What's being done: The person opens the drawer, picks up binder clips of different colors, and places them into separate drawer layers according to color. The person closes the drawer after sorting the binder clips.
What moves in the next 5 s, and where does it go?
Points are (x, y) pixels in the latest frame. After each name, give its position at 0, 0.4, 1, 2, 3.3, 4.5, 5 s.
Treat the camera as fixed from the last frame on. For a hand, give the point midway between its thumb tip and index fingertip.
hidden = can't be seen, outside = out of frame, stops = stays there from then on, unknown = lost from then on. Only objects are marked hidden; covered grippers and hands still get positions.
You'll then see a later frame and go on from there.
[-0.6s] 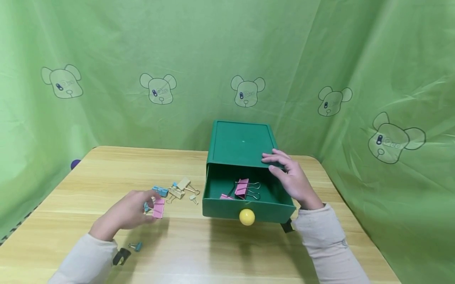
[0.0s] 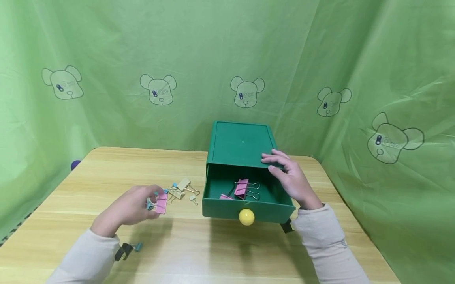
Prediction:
large pink binder clip: (161, 204) (164, 200) (167, 196) (172, 191) (182, 182) (188, 179) (193, 177)
left hand: (173, 205) (175, 201) (179, 197) (184, 192) (194, 184) (200, 180) (206, 179)

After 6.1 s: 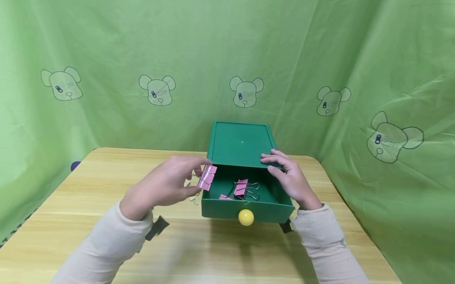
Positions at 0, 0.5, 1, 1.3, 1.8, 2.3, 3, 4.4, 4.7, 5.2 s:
large pink binder clip: (207, 177) (212, 178) (216, 178) (219, 178) (224, 180) stops
left hand: (218, 177) (223, 180) (227, 178) (229, 179) (234, 179) (239, 179) (241, 179) (233, 173) stops

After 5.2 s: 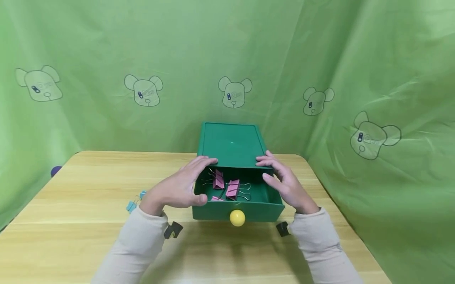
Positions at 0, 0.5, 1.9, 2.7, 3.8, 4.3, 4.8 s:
green drawer with yellow knob: (238, 211) (235, 210) (234, 179) stops
left hand: (225, 176) (226, 180) (226, 168) (226, 166) (227, 167) (221, 161) (230, 194)
right hand: (270, 169) (278, 179) (272, 168) (272, 166) (270, 171) (269, 168) (268, 165)

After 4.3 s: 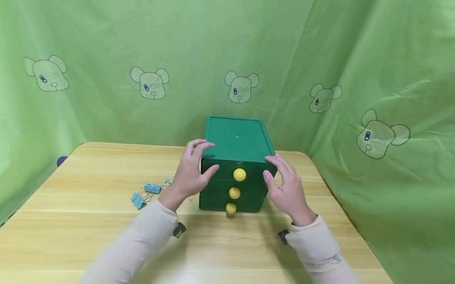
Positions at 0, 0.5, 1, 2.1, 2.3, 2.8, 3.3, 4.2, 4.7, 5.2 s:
green drawer with yellow knob: (234, 190) (234, 190) (234, 190) (234, 189) (234, 189) (234, 191) (235, 195) (236, 208) (237, 218) (238, 221)
left hand: (228, 157) (236, 190) (241, 193) (248, 189) (248, 188) (248, 190) (249, 194) (249, 209) (250, 219) (251, 222)

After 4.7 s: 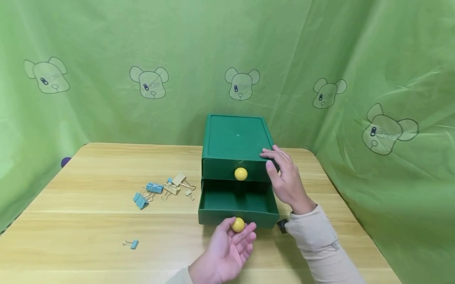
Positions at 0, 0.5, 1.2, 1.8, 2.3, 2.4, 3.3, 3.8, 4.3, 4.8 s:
left hand: (252, 219) (253, 222) (253, 223) (251, 225) (246, 235) (243, 235) (218, 225) (208, 224) (192, 218) (183, 217)

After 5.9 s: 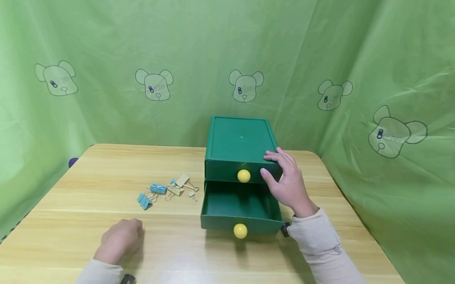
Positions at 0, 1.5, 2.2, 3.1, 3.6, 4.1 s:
small blue binder clip: hidden hidden (148, 212) (154, 206) (159, 201) (163, 198)
left hand: (153, 234) (160, 224) (166, 212) (170, 205) (175, 201) (177, 198)

